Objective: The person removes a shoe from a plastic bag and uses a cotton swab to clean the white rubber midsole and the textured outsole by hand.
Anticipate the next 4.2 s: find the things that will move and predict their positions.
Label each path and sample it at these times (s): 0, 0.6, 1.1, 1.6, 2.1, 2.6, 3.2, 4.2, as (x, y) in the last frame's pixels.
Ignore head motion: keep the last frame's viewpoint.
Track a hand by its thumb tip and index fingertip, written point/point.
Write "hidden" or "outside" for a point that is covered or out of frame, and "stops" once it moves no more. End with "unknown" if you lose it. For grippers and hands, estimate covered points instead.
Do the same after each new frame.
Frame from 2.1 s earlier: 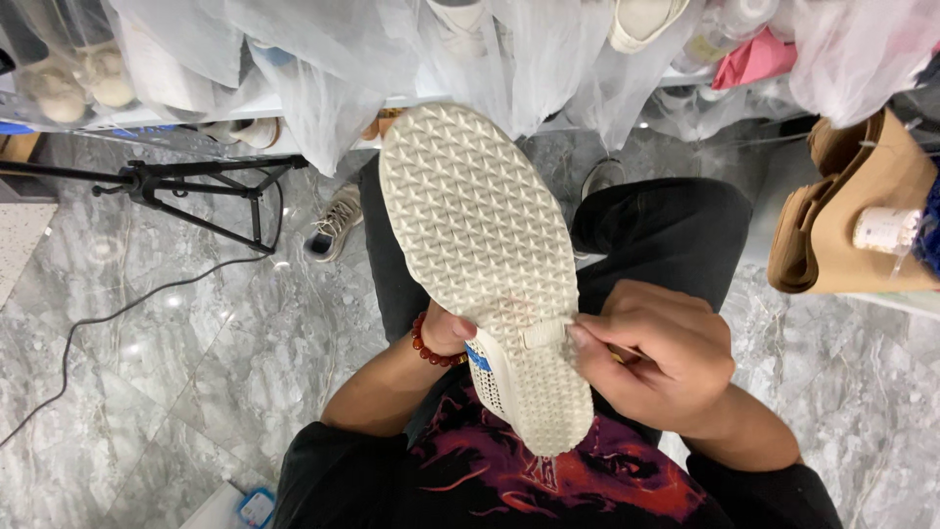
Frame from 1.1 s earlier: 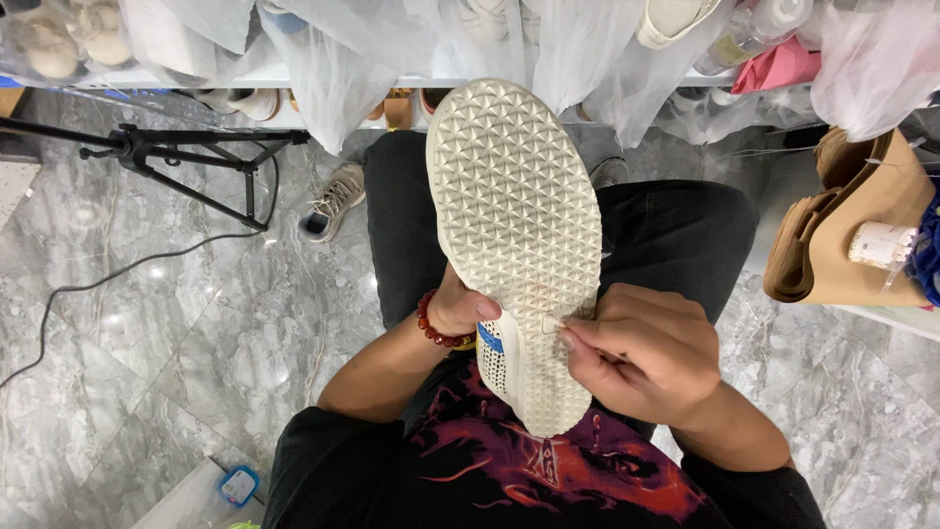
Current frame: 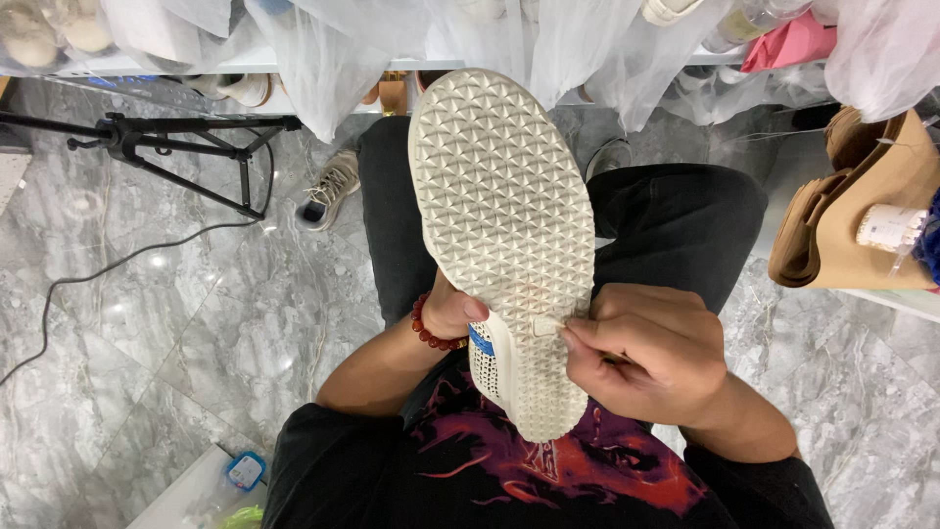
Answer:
white sneaker with blue stripe: (511, 253) (525, 265) (531, 271) (526, 271) (529, 273) (527, 276) (518, 280) (516, 270)
cotton swab: (592, 341) (608, 325) (604, 326) (604, 318) (615, 343) (609, 337) (607, 338) (612, 322)
left hand: (477, 306)/(510, 205) (505, 336)/(517, 221) (515, 338)/(519, 216) (523, 341)/(524, 230) (516, 349)/(532, 237) (527, 360)/(534, 243) (531, 356)/(545, 276) (496, 336)/(517, 246)
right hand: (562, 322)/(582, 329) (576, 311)/(601, 314) (573, 311)/(609, 325) (574, 300)/(608, 319) (585, 323)/(627, 344) (574, 321)/(596, 313) (576, 312)/(598, 314) (578, 304)/(602, 307)

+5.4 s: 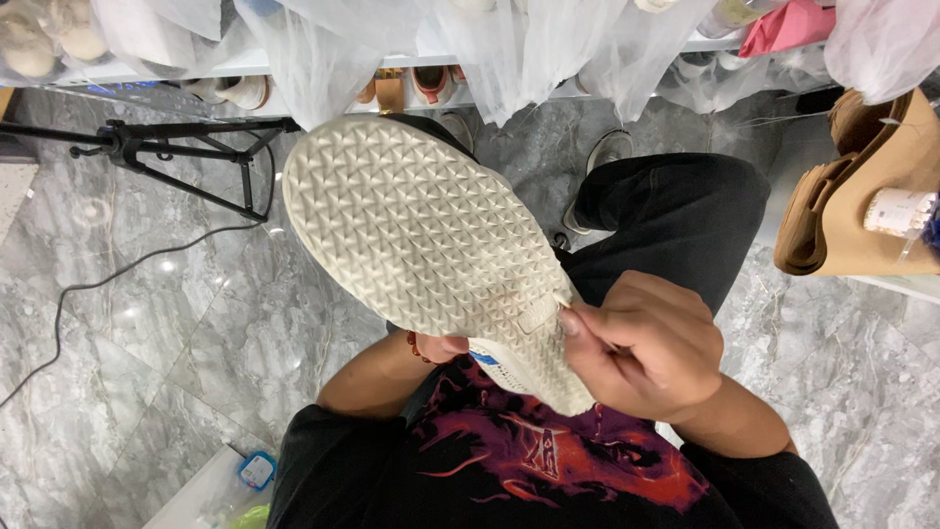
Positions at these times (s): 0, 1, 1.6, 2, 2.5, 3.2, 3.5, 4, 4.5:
white sneaker with blue stripe: (455, 264) (452, 260) (457, 256) (460, 233) (464, 200) (463, 206) (478, 213) (478, 223) (481, 229)
cotton swab: (590, 328) (588, 309) (585, 324) (565, 328) (648, 246) (595, 281) (571, 304) (571, 315) (572, 314)
left hand: (455, 333)/(486, 226) (455, 313)/(483, 211) (457, 309)/(488, 213) (432, 284)/(477, 212) (418, 221)/(478, 127) (416, 245)/(474, 132) (434, 261)/(480, 169) (435, 257)/(481, 178) (431, 253)/(487, 182)
right hand: (560, 307)/(583, 317) (549, 299)/(576, 319) (547, 295)/(573, 309) (547, 306)/(557, 308) (642, 243)/(642, 244) (583, 279)/(593, 266) (550, 303)/(561, 293) (545, 303)/(552, 298) (546, 307)/(551, 301)

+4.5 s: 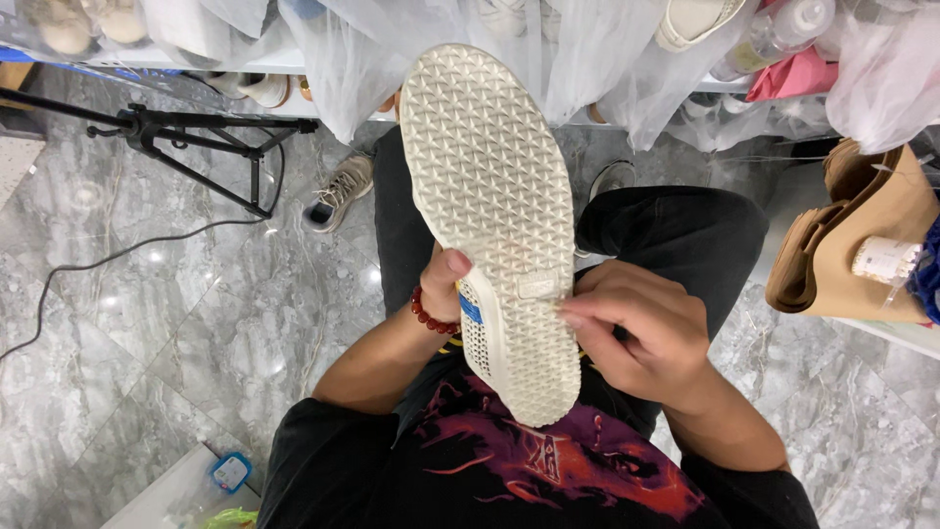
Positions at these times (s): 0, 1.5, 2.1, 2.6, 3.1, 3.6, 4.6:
white sneaker with blue stripe: (499, 234) (510, 249) (499, 248) (440, 257) (410, 274) (399, 276) (527, 219)
cotton swab: (587, 316) (567, 326) (563, 326) (521, 303) (481, 325) (465, 315) (608, 277)
left hand: (451, 252)/(506, 190) (470, 279)/(517, 213) (454, 279)/(507, 210) (399, 291)/(444, 215) (378, 320)/(392, 215) (380, 332)/(374, 228) (489, 252)/(523, 170)
right hand: (562, 308)/(568, 302) (553, 313)/(556, 302) (547, 311)/(548, 306) (502, 291)/(505, 286) (463, 310)/(455, 304) (457, 310)/(444, 302) (585, 267)/(589, 262)

